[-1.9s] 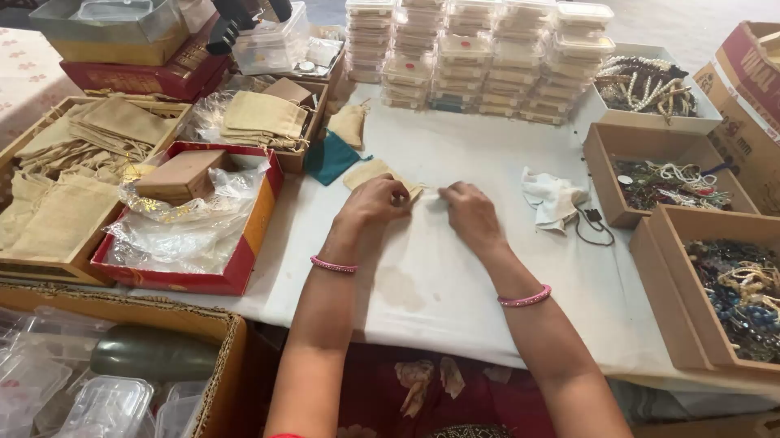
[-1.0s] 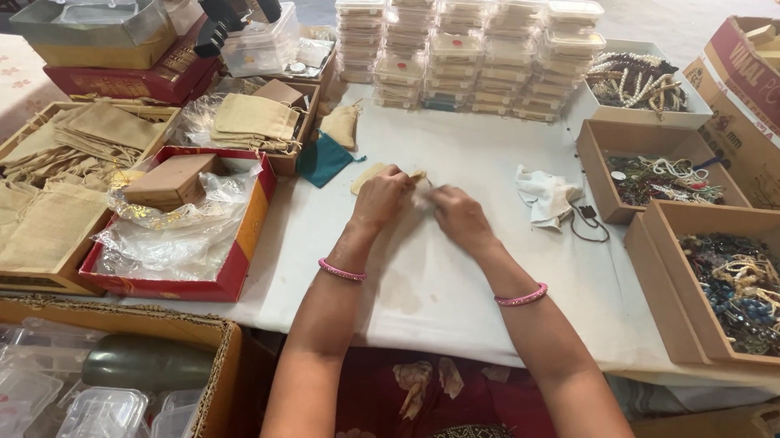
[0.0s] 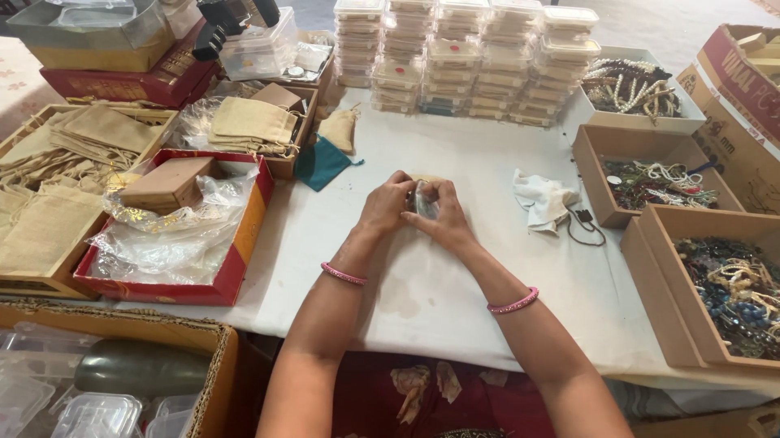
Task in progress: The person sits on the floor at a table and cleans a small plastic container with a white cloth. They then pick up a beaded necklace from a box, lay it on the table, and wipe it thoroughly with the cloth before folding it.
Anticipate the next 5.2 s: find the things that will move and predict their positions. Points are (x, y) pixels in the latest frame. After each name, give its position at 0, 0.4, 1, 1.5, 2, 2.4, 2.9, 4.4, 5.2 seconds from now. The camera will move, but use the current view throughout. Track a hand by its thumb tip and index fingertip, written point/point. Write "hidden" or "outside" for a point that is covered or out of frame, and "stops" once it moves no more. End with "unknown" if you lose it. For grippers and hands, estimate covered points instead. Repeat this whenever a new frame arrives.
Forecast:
beige drawstring pouch: (422, 180) (430, 184) (401, 176) (401, 175) (405, 178) (419, 180) (435, 191) (426, 195) (433, 189)
left hand: (412, 208)/(417, 188) (411, 202)/(421, 182) (418, 207)/(419, 192) (410, 205)/(427, 188) (418, 211)/(429, 194) (427, 216)/(445, 204) (431, 208)/(429, 197) (396, 222)/(399, 206) (421, 208)/(428, 200)
right hand: (408, 215)/(427, 190) (417, 209)/(426, 187) (422, 214)/(413, 200) (427, 214)/(421, 205) (425, 209)/(425, 201) (437, 203)/(442, 181) (443, 209)/(450, 196) (461, 226)/(447, 203) (441, 208)/(443, 205)

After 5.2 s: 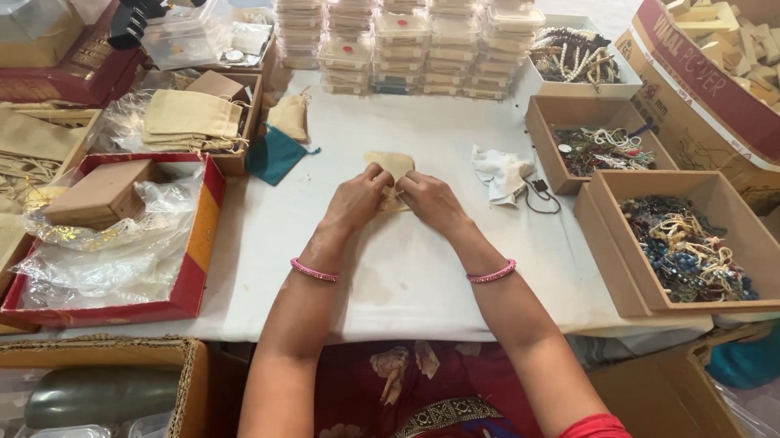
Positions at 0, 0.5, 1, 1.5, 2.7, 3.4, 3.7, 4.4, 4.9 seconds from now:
beige drawstring pouch: (391, 174) (390, 172) (392, 169) (408, 206) (390, 195) (392, 199) (392, 200) (395, 196) (394, 203)
left hand: (381, 195)/(387, 186) (386, 207)/(389, 200) (388, 195)/(388, 188) (399, 178)/(396, 174) (385, 192)/(387, 172) (390, 191)/(375, 186) (392, 186)/(372, 187) (392, 184)/(383, 177) (397, 196)/(386, 178)
right hand: (401, 193)/(403, 190) (403, 196)/(397, 189) (405, 195)/(390, 180) (413, 171)/(416, 154) (404, 195)/(400, 174) (402, 184)/(404, 186) (400, 184)/(409, 175) (396, 195)/(395, 172) (400, 189)/(403, 171)

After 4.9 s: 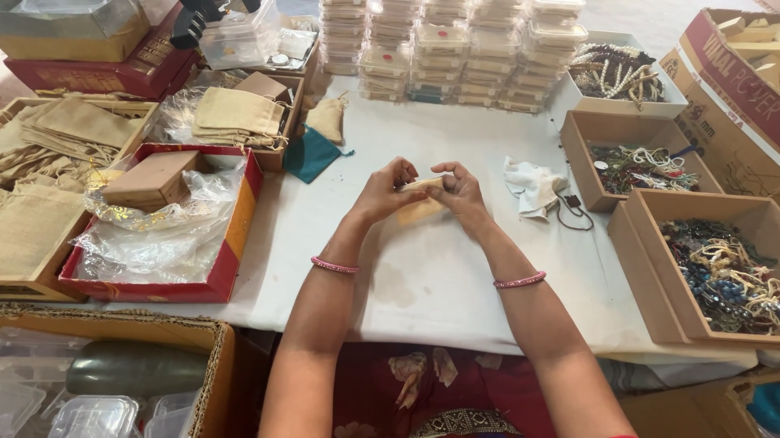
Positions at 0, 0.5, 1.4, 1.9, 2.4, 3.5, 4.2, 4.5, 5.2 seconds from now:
beige drawstring pouch: (420, 202) (422, 210) (426, 194) (406, 189) (431, 183) (456, 157) (450, 169) (457, 171) (481, 164)
left hand: (424, 196)/(414, 177) (425, 193)/(416, 191) (416, 178)/(428, 171) (399, 173)/(405, 170) (423, 177)/(419, 188) (159, 216)/(165, 224) outside outside (409, 196)/(421, 177)
right hand: (428, 188)/(432, 171) (431, 187)/(433, 183) (441, 168)/(438, 164) (414, 213)/(413, 176) (437, 171)/(440, 166) (473, 164)/(471, 160) (463, 176)/(463, 169) (479, 174)/(473, 175) (488, 181)/(479, 170)

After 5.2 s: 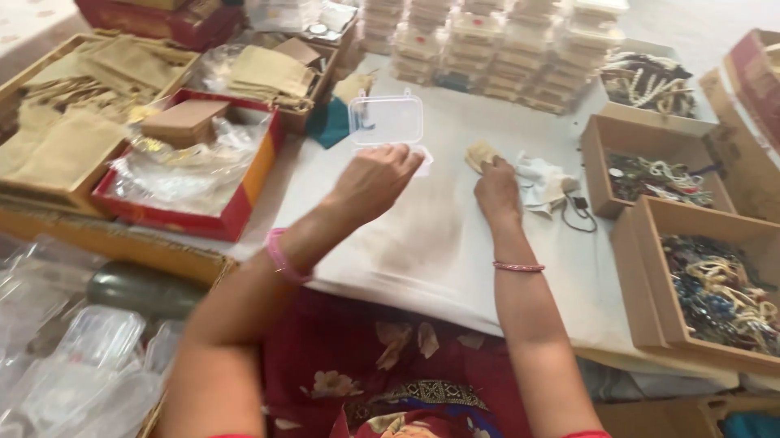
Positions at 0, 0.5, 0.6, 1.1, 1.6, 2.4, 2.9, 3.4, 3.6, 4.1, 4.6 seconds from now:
beige drawstring pouch: (481, 158) (492, 156) (495, 157) (494, 147) stops
clear hinged plastic container: (390, 136) (442, 165) (441, 179) (449, 175) (423, 150) (421, 145) (426, 146) (428, 146) (418, 140) (420, 147) (429, 138)
white cloth: (544, 184) (544, 184) (544, 184) (538, 128) (424, 156) (432, 141) (439, 143) (426, 164) (414, 149) (438, 163) (443, 136)
left hand: (402, 172)/(415, 156) (435, 157)/(431, 141) (428, 163)/(416, 137) (437, 161)/(409, 119) (405, 134)/(427, 132) (403, 126)/(429, 130) (412, 130)/(435, 125) (412, 134)/(433, 130) (393, 127)/(422, 123) (422, 139)/(398, 107) (436, 150)/(435, 143)
right hand: (488, 177)/(483, 166) (498, 179)/(491, 163) (515, 167)/(513, 152) (537, 150)/(541, 129) (419, 173)/(416, 151) (421, 163)/(435, 130) (432, 157)/(444, 130) (425, 174)/(426, 159) (416, 171)/(411, 152) (432, 157)/(432, 151) (448, 161)/(444, 132)

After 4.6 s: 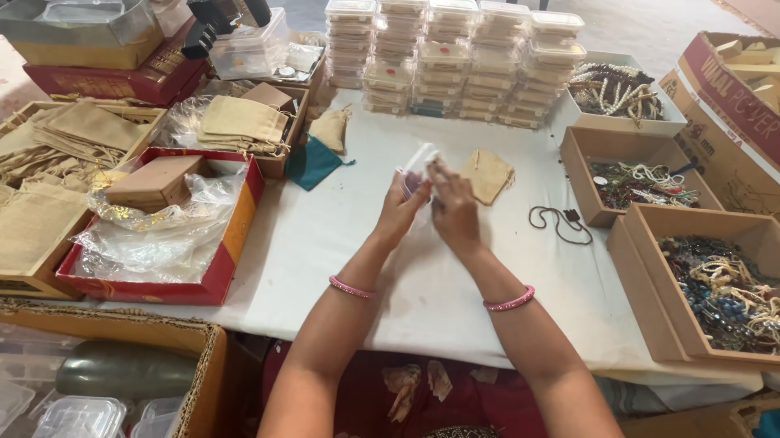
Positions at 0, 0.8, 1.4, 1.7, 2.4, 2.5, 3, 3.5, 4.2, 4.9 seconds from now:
clear hinged plastic container: (417, 172) (418, 176) (411, 177) (400, 169) (402, 177) (406, 180) (400, 178) (402, 180) (417, 177) (415, 178)
white cloth: (433, 170) (430, 176) (436, 178) (402, 191) (415, 188) (433, 184) (413, 193) (423, 184) (442, 175) (430, 229)
left hand: (426, 183)/(423, 175) (431, 189)/(432, 171) (412, 175)/(417, 154) (370, 163)/(393, 139) (366, 161)/(399, 145) (382, 163)/(405, 151) (398, 173)/(412, 159) (418, 181)/(416, 161) (424, 188)/(432, 169) (439, 199)/(424, 162)
right hand: (440, 194)/(433, 166) (437, 189)/(423, 170) (443, 197)/(436, 174) (416, 213)/(398, 191) (429, 202)/(408, 193) (441, 199)/(420, 181) (417, 215)/(401, 206) (436, 202)/(420, 188) (452, 193)/(441, 173) (435, 199)/(430, 177)

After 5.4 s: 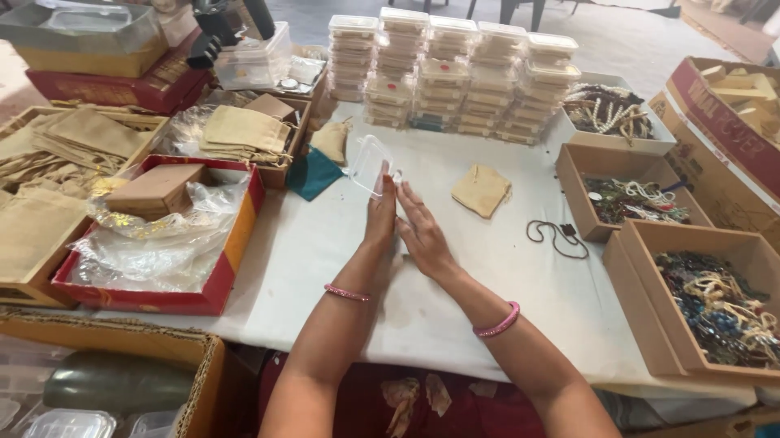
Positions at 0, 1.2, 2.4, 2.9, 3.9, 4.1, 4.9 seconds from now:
clear hinged plastic container: (377, 174) (426, 173) (416, 187) (395, 177) (405, 179) (401, 182) (406, 188)
white cloth: (397, 180) (458, 210) (417, 261) (407, 206) (417, 231) (433, 194) (417, 184)
left hand: (385, 176)/(386, 162) (430, 201)/(408, 171) (409, 201)/(421, 186) (391, 184)/(406, 161) (406, 185)/(404, 166) (401, 188)/(403, 171) (391, 180)/(417, 164)
right hand: (402, 221)/(402, 189) (446, 190)/(462, 175) (412, 225)/(408, 219) (409, 222)/(403, 207) (407, 224)/(410, 200) (430, 207)/(433, 187) (403, 217)/(409, 181)

